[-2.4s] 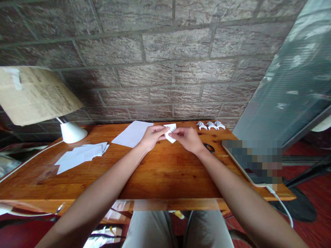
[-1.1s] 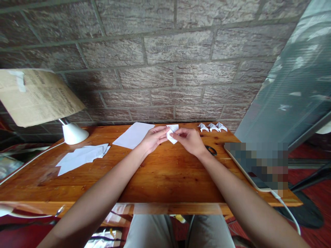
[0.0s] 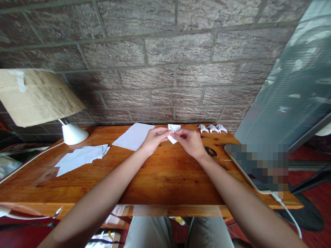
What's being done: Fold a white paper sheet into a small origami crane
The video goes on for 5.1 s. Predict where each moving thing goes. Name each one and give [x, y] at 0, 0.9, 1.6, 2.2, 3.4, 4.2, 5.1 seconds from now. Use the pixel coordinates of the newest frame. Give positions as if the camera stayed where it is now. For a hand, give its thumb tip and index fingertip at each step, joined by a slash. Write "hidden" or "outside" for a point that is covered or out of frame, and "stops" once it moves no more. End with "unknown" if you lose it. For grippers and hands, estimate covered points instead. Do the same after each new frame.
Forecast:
right hand: [171, 133]/[172, 137] [171, 134]/[172, 130] [172, 135]/[171, 128] [173, 132]/[173, 128] [173, 132]/[170, 135] [173, 132]/[170, 133] [173, 130]/[173, 134]

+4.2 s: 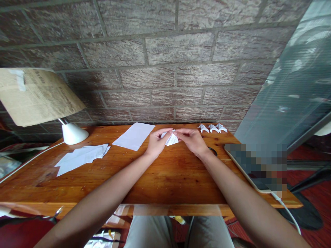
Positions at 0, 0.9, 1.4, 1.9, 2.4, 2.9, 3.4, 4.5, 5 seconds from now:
left hand: [173, 131]/[173, 129] [175, 132]/[173, 129] [172, 129]/[172, 131] [170, 126]/[171, 131] [174, 130]/[173, 131] [176, 134]/[175, 136] [176, 133]/[174, 135] [175, 131]/[174, 130] [174, 130]/[172, 127]

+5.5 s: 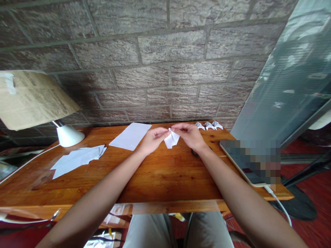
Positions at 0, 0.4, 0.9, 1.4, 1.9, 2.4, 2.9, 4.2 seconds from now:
folded white origami paper: [172, 138] [169, 138] [167, 134] [167, 135] [168, 136] [167, 135] [169, 134] [168, 132]
left hand: [171, 133]/[170, 133] [170, 130]/[169, 131] [167, 128]/[166, 129] [167, 132]/[167, 130] [168, 132]/[168, 132] [168, 132]/[167, 133] [169, 136]/[168, 133] [167, 129]/[167, 130]
right hand: [171, 129]/[171, 128] [170, 130]/[171, 129] [163, 137]/[169, 140] [167, 135]/[171, 141] [166, 134]/[170, 139] [166, 135]/[168, 139] [168, 132]/[168, 137] [166, 137]/[169, 140]

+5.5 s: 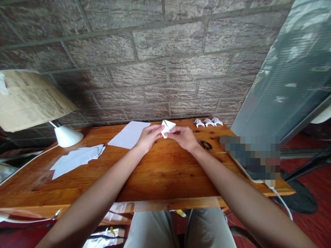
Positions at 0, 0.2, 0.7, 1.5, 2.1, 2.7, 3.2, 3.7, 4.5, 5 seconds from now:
folded white origami paper: [168, 128] [166, 128] [166, 132] [167, 135] [167, 135] [167, 136] [167, 136] [166, 131] stops
right hand: [165, 133]/[168, 136] [165, 133]/[167, 133] [168, 127]/[169, 127] [168, 128]/[168, 130] [167, 129]/[168, 130] [167, 129]/[167, 131] [168, 127]/[168, 130] [171, 121]/[170, 126] [172, 121]/[171, 124] [173, 121]/[171, 123]

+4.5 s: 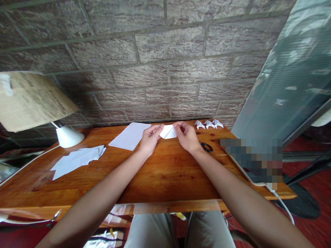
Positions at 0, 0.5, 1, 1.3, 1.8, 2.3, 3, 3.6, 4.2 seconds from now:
folded white origami paper: [168, 132] [167, 131] [164, 129] [164, 129] [163, 128] [162, 131] [162, 131] stops
left hand: [164, 125]/[165, 127] [169, 129]/[170, 128] [169, 130]/[167, 127] [167, 129]/[165, 126] [163, 124]/[162, 126] [166, 127]/[165, 126] [166, 127]/[166, 126] [167, 128]/[167, 129] [168, 128]/[167, 130]
right hand: [173, 123]/[172, 126] [174, 123]/[172, 125] [172, 125]/[170, 125] [169, 127]/[168, 129] [166, 131]/[167, 130] [165, 133]/[166, 132] [165, 132]/[166, 131] [167, 129]/[166, 129] [170, 128]/[168, 130]

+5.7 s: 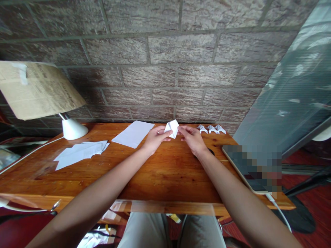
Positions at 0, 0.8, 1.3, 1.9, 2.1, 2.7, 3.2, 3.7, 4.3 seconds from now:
right hand: [177, 127]/[176, 129] [176, 129]/[176, 129] [178, 126]/[177, 123] [173, 132]/[177, 124] [171, 134]/[175, 125] [171, 133]/[171, 132] [173, 132]/[170, 132] [171, 135]/[171, 133] [172, 135]/[171, 134]

